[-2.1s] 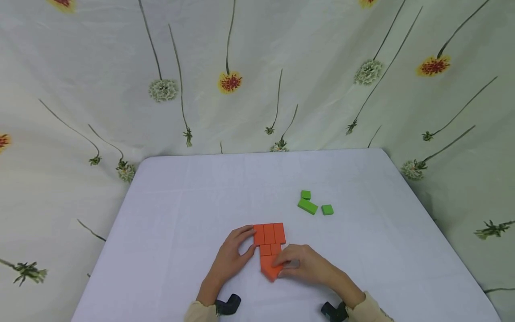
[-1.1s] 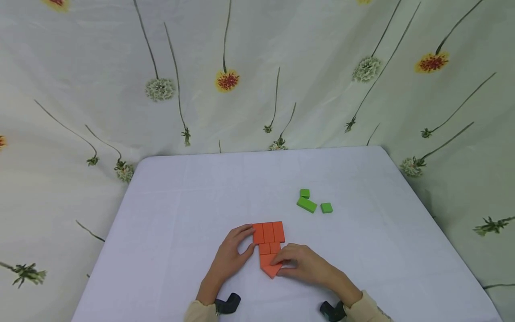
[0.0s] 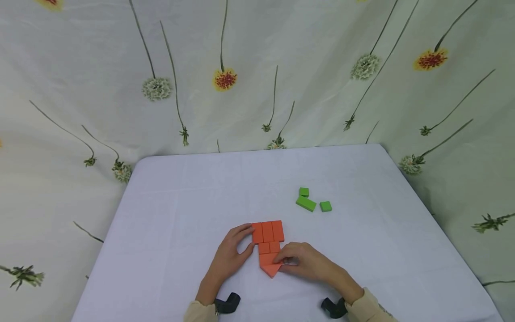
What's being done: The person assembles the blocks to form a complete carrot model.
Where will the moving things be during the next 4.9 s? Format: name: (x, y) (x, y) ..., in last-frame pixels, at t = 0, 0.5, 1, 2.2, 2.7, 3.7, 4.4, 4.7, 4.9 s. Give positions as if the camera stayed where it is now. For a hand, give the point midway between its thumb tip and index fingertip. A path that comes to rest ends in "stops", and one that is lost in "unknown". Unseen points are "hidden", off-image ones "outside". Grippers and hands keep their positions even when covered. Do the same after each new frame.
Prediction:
green rectangular block: (306, 204) (306, 204) (306, 204) (306, 203) (299, 202) (272, 211) (266, 217) stops
right hand: (267, 266) (276, 250) (285, 222) (300, 204) (293, 203) (265, 210) (260, 216) stops

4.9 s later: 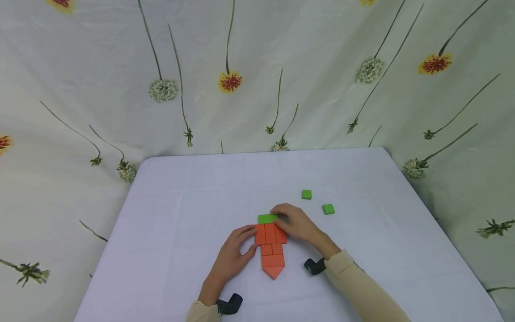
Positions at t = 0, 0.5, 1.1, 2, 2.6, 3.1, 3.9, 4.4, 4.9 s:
green square block: (328, 209) (328, 209) (328, 209) (329, 208) (327, 208) (317, 204) (296, 201) (287, 207) (281, 210)
right hand: (263, 217) (275, 211) (296, 205) (318, 208) (315, 207) (306, 204) (285, 203) (276, 207) (271, 210)

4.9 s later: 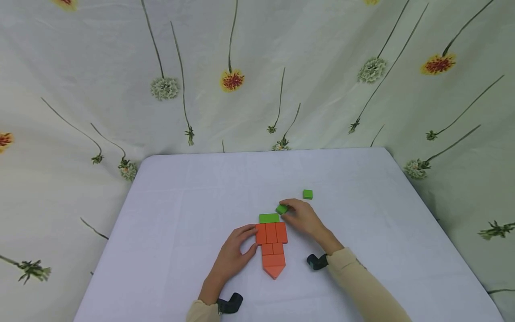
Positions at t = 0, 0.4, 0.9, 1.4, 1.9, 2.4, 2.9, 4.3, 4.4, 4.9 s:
green square block: (307, 194) (307, 194) (307, 194) (307, 194) (308, 194) (308, 194) (308, 194) (282, 196) (279, 197) (269, 203)
right hand: (272, 210) (270, 211) (271, 211) (282, 201) (292, 194) (297, 194) (296, 194) (270, 196) (268, 197) (258, 202)

